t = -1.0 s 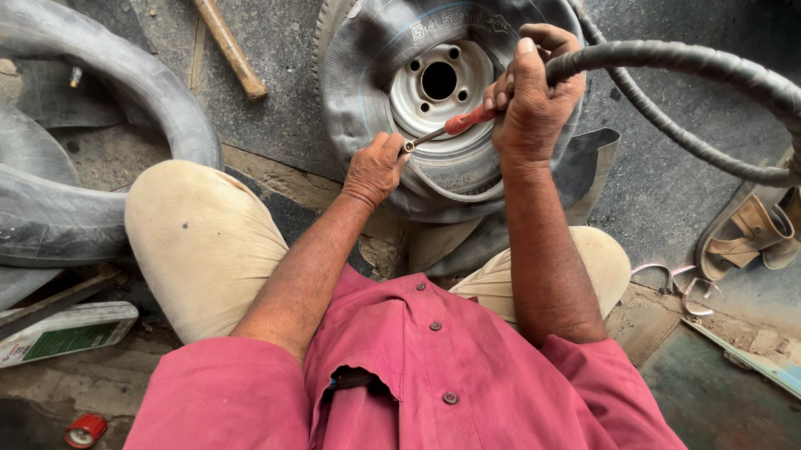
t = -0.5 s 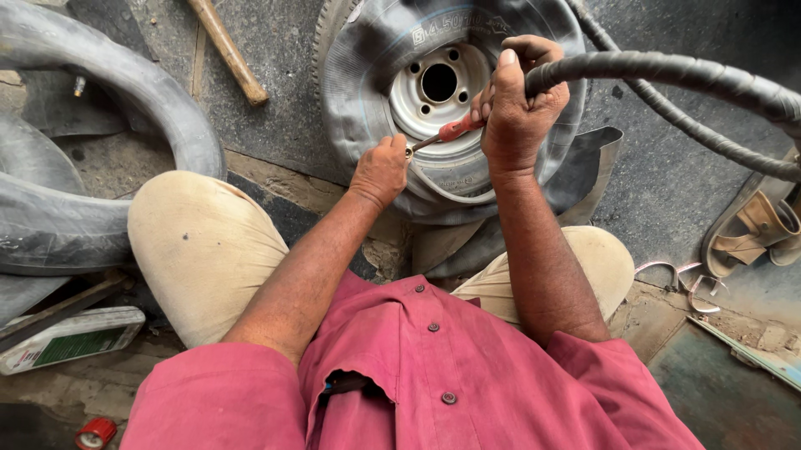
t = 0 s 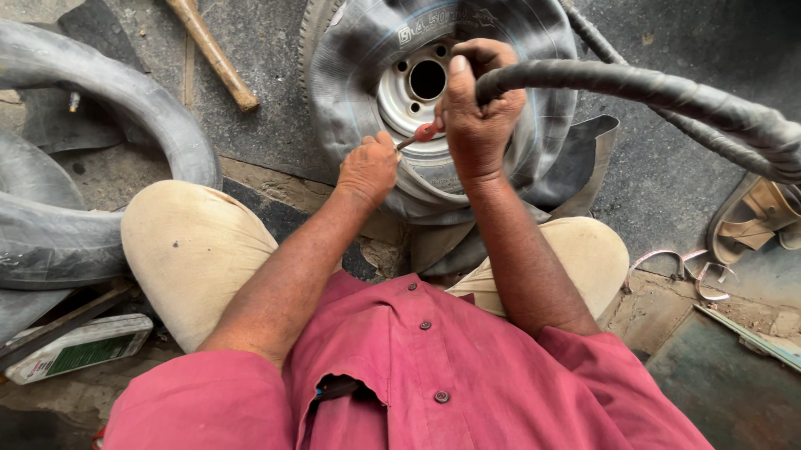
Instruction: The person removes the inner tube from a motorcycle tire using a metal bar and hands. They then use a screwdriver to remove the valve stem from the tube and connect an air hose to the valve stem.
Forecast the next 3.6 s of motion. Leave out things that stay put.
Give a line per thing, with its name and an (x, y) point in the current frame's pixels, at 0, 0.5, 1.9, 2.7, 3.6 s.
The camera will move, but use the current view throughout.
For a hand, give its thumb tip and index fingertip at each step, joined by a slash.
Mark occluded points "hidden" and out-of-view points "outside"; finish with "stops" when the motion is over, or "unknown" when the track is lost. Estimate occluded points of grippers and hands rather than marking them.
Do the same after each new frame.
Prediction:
black air hose with red nozzle: (538, 72) (536, 82) (534, 88) (550, 85) (572, 92)
left hand: (392, 152)/(380, 151) (394, 156)/(379, 152) (396, 160)/(375, 154) (388, 158)/(376, 158) (406, 164)/(386, 142)
right hand: (457, 64)/(460, 53) (452, 71)/(458, 56) (452, 78)/(455, 69) (470, 75)/(475, 62) (660, 34)/(637, 70)

